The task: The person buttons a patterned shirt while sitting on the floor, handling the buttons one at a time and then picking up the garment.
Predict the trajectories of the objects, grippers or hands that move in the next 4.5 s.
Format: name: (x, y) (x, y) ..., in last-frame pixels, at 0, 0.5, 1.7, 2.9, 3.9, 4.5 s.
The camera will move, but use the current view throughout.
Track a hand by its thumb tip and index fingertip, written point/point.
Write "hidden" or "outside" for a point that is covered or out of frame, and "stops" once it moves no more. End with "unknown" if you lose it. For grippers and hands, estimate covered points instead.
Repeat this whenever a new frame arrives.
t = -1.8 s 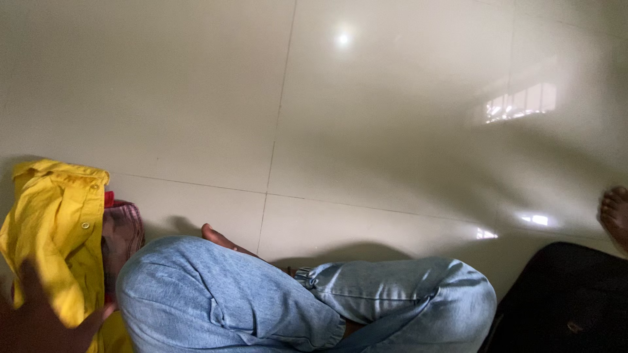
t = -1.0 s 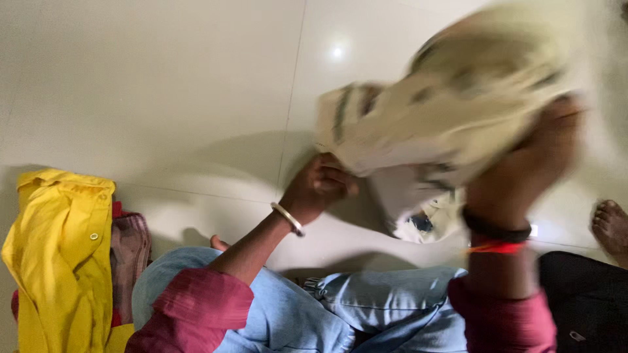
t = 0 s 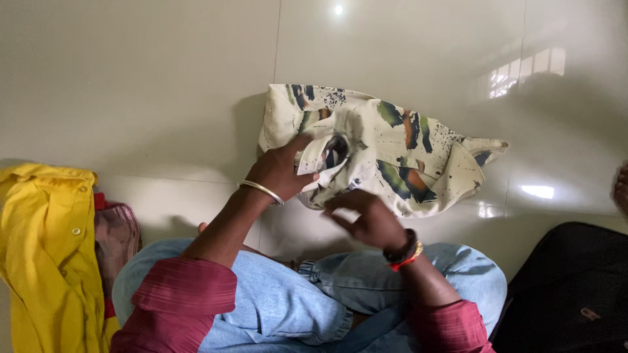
white paint-splash patterned shirt: (368, 149) (351, 160) (343, 147) (338, 160) (333, 159) (327, 160)
left hand: (318, 177)/(309, 136) (332, 272)/(343, 235) (314, 200)/(321, 161) (290, 164)/(274, 132) (273, 162)/(256, 126) (275, 167)/(257, 126)
right hand: (332, 214)/(329, 204) (358, 235)/(355, 219) (358, 203)/(380, 160) (425, 131)/(437, 125) (449, 109)/(445, 115) (416, 110)/(403, 108)

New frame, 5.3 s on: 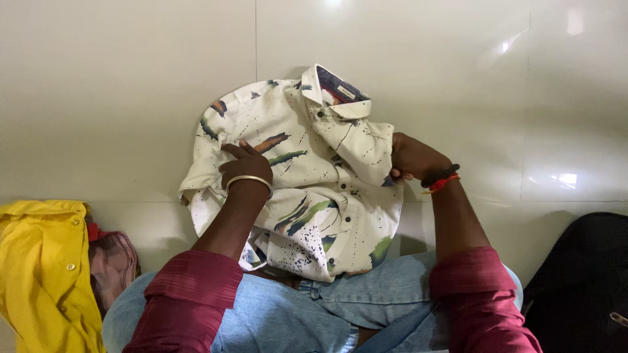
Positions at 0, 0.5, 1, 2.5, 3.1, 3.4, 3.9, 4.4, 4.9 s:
white paint-splash patterned shirt: (309, 176) (323, 168) (351, 179) (315, 235) (329, 219) (329, 218) (315, 196) (319, 195) (322, 188)
left hand: (260, 177)/(237, 140) (256, 178)/(238, 141) (259, 191)/(236, 141) (283, 209)/(268, 199) (247, 147)/(235, 130) (243, 148)/(232, 139) (279, 155)/(248, 136) (294, 218)/(283, 202) (291, 214)/(284, 201)
right hand: (382, 160)/(378, 165) (505, 91)/(494, 100) (552, 137)/(569, 140) (402, 211)/(418, 179) (462, 141)/(463, 140) (436, 181)/(442, 176) (421, 161)/(437, 167) (430, 150)/(418, 157) (419, 141)/(434, 149)

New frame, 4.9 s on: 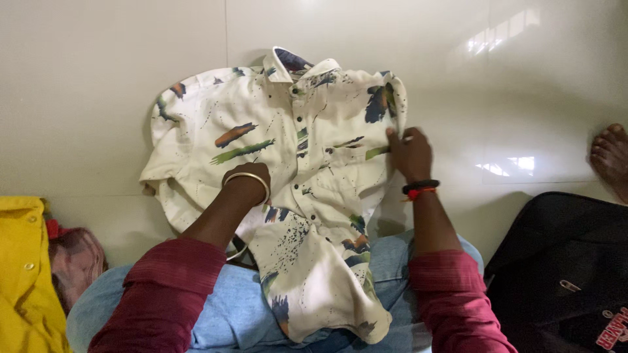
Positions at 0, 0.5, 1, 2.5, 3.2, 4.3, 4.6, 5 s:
white paint-splash patterned shirt: (296, 176) (303, 173) (304, 181) (312, 185) (319, 194) (308, 176) (308, 186) (299, 180)
left hand: (266, 203)/(258, 190) (252, 195)/(252, 187) (282, 195)/(273, 181) (305, 237)/(320, 201) (290, 232)/(288, 185) (299, 224)/(288, 172) (300, 225)/(292, 178) (306, 235)/(303, 199)
right hand: (389, 128)/(403, 135) (509, 117)/(497, 129) (326, 179)/(335, 158) (354, 215)/(356, 203) (332, 235)/(338, 203) (328, 227)/(320, 200) (327, 233)/(321, 204) (316, 238)/(316, 205)

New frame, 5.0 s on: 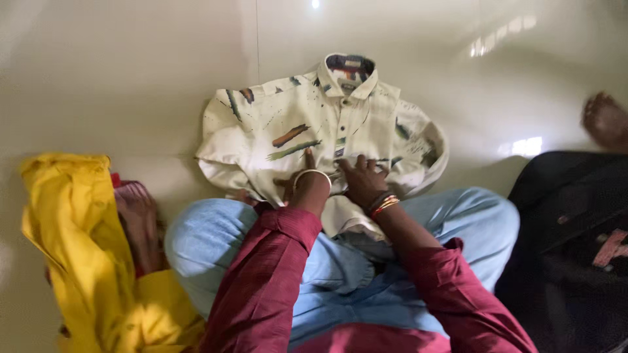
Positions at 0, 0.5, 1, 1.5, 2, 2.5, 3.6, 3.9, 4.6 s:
left hand: (331, 193)/(328, 163) (316, 179)/(308, 156) (301, 158)/(289, 122) (294, 160)/(270, 144) (333, 173)/(333, 151) (334, 157)/(319, 140) (330, 160)/(316, 120) (332, 157)/(331, 113) (328, 169)/(324, 147)
right hand: (341, 193)/(341, 163) (402, 131)/(424, 107) (447, 116)/(458, 100) (350, 172)/(354, 144) (351, 169)/(365, 168) (349, 156)/(360, 150) (344, 134)/(359, 101) (344, 146)/(353, 107) (336, 165)/(336, 141)

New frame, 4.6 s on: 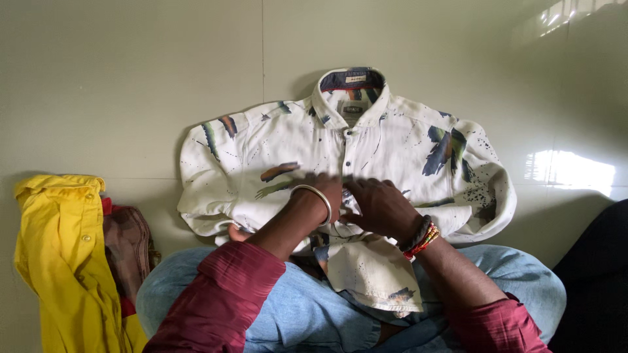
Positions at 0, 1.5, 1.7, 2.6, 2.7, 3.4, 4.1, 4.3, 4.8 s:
white paint-splash patterned shirt: (345, 176) (348, 199) (348, 200) stops
left hand: (333, 218)/(331, 186) (343, 175)/(343, 172) (348, 175)/(348, 175) (358, 169)/(357, 171) (357, 172)/(355, 170) (368, 170)/(366, 164) (362, 167)/(356, 166) (367, 173)/(365, 160) (368, 168)/(363, 162)
right hand: (341, 220)/(344, 186) (356, 191)/(356, 166) (359, 187)/(361, 160) (369, 176)/(366, 166) (372, 174)/(370, 165) stops

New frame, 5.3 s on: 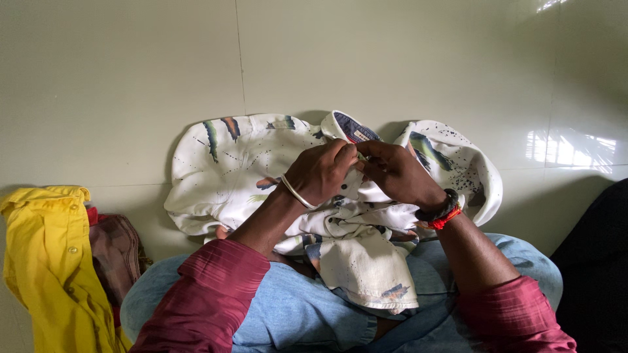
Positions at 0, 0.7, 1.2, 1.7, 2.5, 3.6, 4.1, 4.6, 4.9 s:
left hand: (352, 162)/(348, 156) (351, 156)/(347, 149) (350, 159)/(347, 152) (350, 169)/(342, 158) (347, 163)/(338, 172) (354, 156)/(356, 142) (353, 155)/(356, 144) (352, 147)/(351, 141) (355, 150)/(355, 144)
right hand: (360, 166)/(352, 149) (360, 163)/(360, 144) (363, 167)/(359, 142) (362, 169)/(363, 151) (358, 176)/(356, 155) (370, 146)/(365, 146) (371, 148)/(366, 145) (363, 155)/(363, 143) (369, 150)/(366, 146)

